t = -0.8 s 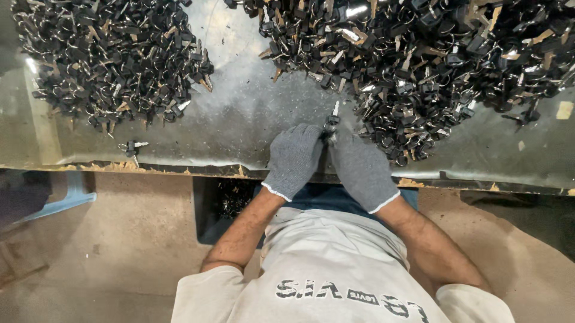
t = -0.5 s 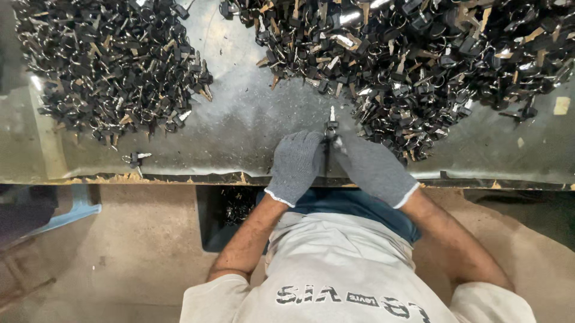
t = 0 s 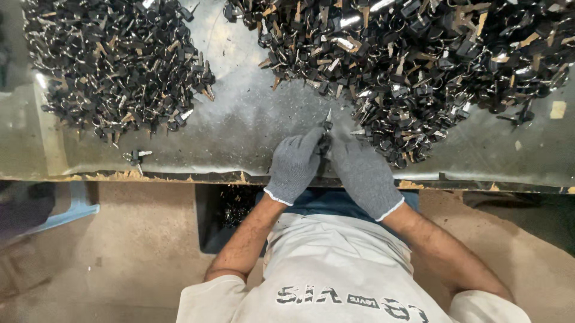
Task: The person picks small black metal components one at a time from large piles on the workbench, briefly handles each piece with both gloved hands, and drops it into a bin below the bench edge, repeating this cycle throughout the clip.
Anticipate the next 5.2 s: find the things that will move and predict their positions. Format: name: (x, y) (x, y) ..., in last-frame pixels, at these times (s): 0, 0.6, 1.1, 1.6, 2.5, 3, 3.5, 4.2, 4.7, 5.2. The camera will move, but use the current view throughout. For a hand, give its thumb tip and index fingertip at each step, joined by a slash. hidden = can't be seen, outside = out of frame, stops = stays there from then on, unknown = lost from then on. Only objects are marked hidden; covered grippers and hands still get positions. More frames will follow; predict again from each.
black-headed keys on a ring: (326, 131) (332, 145) (329, 141) (332, 140) (331, 136) (335, 135) (324, 128) (335, 137) (338, 138) (333, 135)
left hand: (317, 151)/(320, 127) (323, 152)/(317, 152) (318, 146)/(320, 128) (319, 151)/(322, 139) (319, 152)/(321, 138) (319, 150)/(322, 140) (319, 150)/(329, 133) (326, 155)/(321, 157) (327, 157)/(323, 155) (322, 147)/(315, 147)
right hand: (338, 155)/(342, 137) (339, 163)/(346, 154) (327, 176)/(333, 149) (336, 158)/(345, 140) (339, 156)/(345, 144) (342, 150)/(350, 138) (338, 155)/(343, 139) (341, 152)/(349, 146) (345, 157)/(353, 140) (341, 166)/(346, 140)

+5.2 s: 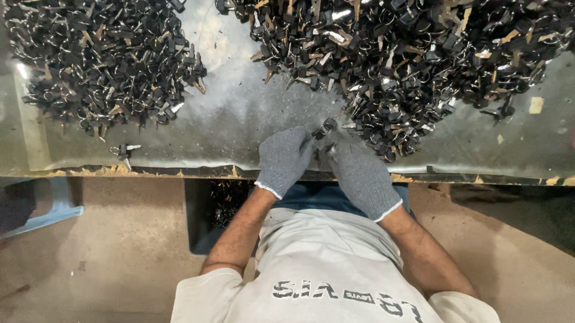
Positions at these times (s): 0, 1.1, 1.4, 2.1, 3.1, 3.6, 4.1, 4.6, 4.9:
black-headed keys on a ring: hidden (315, 129) (317, 128) (326, 127) (328, 134) (331, 139) (325, 136) stops
left hand: (313, 141)/(306, 141) (311, 145)/(308, 131) (313, 149)/(318, 138) (311, 150)/(319, 132) (318, 153)/(312, 153) (322, 133)/(330, 121) (313, 145)/(312, 137) stops
right hand: (332, 159)/(336, 134) (327, 157)/(337, 135) (330, 147)/(335, 136) (330, 150)/(338, 140) (331, 153)/(339, 140) (326, 169)/(334, 159) (325, 151)/(335, 141) (336, 150)/(338, 143) (332, 149)/(339, 140)

